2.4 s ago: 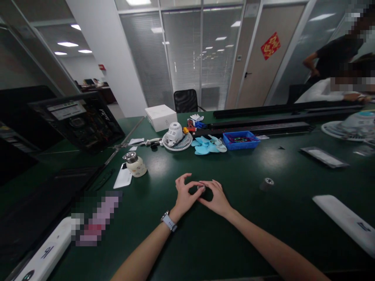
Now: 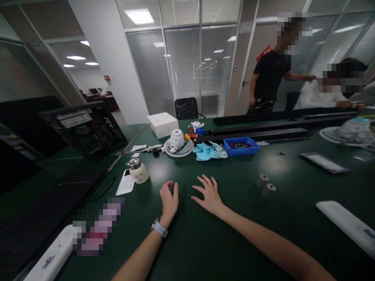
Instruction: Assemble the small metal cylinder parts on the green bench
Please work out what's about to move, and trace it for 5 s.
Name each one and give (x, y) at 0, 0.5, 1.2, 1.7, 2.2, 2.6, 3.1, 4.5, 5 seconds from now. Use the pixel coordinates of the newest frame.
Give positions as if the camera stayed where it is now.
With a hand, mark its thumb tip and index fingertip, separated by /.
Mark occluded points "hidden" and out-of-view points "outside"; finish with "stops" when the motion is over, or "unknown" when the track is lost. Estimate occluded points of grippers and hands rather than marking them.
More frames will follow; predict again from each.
grey metal cylinder: (269, 190) (269, 190) (269, 190) (269, 190) (269, 190) (269, 190) (270, 190) (206, 199) (205, 200)
tiny metal insert: (189, 195) (189, 195) (216, 179) (266, 177) (263, 175) (264, 176) hidden (207, 193) (188, 196)
left hand: (176, 184)/(173, 183) (177, 184)/(174, 183) (178, 185)/(175, 184) (179, 185)/(175, 184) (179, 186)/(176, 184) (179, 186)/(176, 185) (180, 186)/(176, 185) (203, 193)/(204, 191) (186, 196)/(186, 194)
right hand: (193, 196)/(192, 186) (190, 198)/(190, 189) (218, 180)/(215, 179) (267, 177)/(267, 177) (264, 175)/(265, 176) (265, 176)/(265, 177) (268, 193)/(270, 186) (201, 206)/(202, 196) (202, 206)/(202, 196)

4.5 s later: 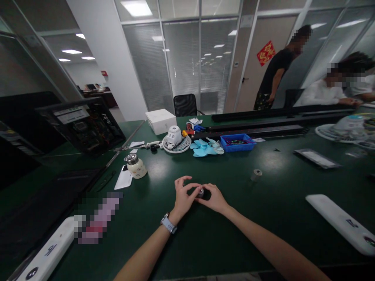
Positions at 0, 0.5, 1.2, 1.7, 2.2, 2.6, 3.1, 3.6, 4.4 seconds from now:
grey metal cylinder: (200, 193) (199, 193) (234, 182) (264, 184) stops
tiny metal insert: (202, 187) (184, 190) (181, 191) (181, 191) (181, 191) (201, 181) (268, 180) hidden hidden
left hand: (198, 187)/(199, 185) (182, 191)/(182, 188) (168, 181)/(172, 180) (168, 183)/(172, 184) (166, 184)/(171, 187) (168, 184)/(173, 187) (170, 182)/(174, 185) (173, 179)/(177, 181) (173, 178)/(177, 182)
right hand: (196, 199)/(198, 190) (197, 199)/(197, 190) (232, 187)/(230, 179) (264, 185)/(266, 174) (183, 194)/(183, 185) (203, 183)/(201, 180) (271, 182)/(269, 179) (260, 187)/(266, 176) (252, 172)/(255, 169)

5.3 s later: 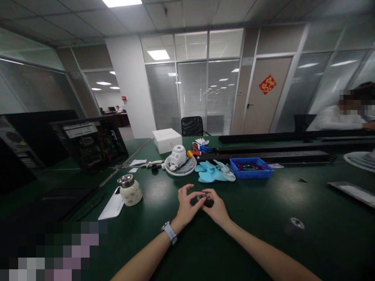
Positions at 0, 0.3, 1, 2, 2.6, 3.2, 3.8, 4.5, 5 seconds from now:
grey metal cylinder: (203, 199) (205, 200) (202, 200) (225, 191) (259, 195) stops
tiny metal insert: (204, 195) (205, 195) (189, 200) (186, 203) (186, 203) (209, 187) (261, 186) hidden hidden
left hand: (201, 198)/(202, 194) (201, 197)/(201, 195) (187, 201)/(187, 200) (171, 193)/(176, 196) stops
right hand: (201, 203)/(202, 192) (199, 205)/(200, 195) (199, 204)/(201, 197) (223, 194)/(223, 187) (219, 186)/(219, 179) (211, 187)/(209, 185) (262, 187)/(260, 186) (273, 183)/(270, 180) (285, 230)/(283, 214)

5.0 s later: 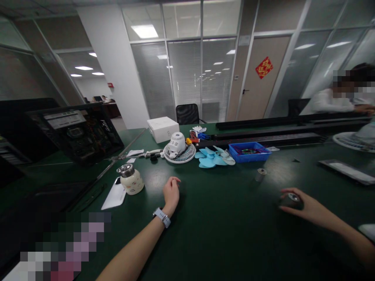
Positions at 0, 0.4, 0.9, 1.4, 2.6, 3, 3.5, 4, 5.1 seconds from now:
grey metal cylinder: (291, 201) (232, 194) (203, 187) (204, 186) (255, 180) (264, 180) stops
tiny metal insert: hidden hidden hidden (195, 175) (190, 185) (190, 185) (188, 186) (265, 172) hidden
left hand: (174, 180)/(179, 182) (174, 181)/(180, 182) (199, 186)/(200, 180) (193, 178)/(194, 175) (174, 179)/(180, 183) stops
right hand: (283, 204)/(281, 191) (226, 200)/(226, 188) (198, 198)/(199, 183) (199, 192)/(200, 185) (249, 180)/(252, 175) (261, 177)/(274, 172) (188, 188)/(188, 184) (265, 172)/(263, 172) (258, 171)/(263, 167)

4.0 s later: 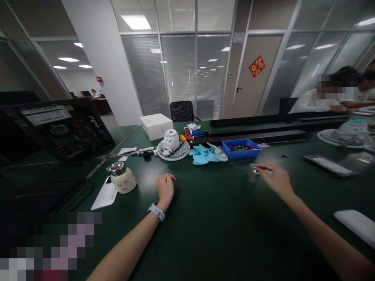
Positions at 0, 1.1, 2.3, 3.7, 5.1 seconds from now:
grey metal cylinder: (253, 168) (257, 167) (198, 183) (249, 161) (252, 165)
left hand: (169, 178)/(175, 181) (169, 177)/(175, 182) (194, 177)/(194, 176) (171, 179)/(176, 183) (172, 179)/(177, 183)
right hand: (256, 168)/(254, 167) (250, 167)/(255, 163) (193, 188)/(195, 172) (245, 163)/(249, 159) (185, 182)/(184, 181)

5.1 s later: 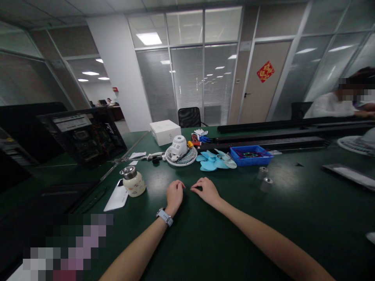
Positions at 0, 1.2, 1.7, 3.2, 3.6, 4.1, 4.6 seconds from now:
grey metal cylinder: (267, 185) (267, 185) (248, 187) (214, 188) (214, 188) (234, 182) (279, 180)
right hand: (192, 188)/(191, 187) (276, 162)/(273, 159) (240, 187)/(241, 177) (207, 193)/(211, 184) (208, 191)/(213, 185) (229, 183)/(232, 178) (277, 174)/(285, 172)

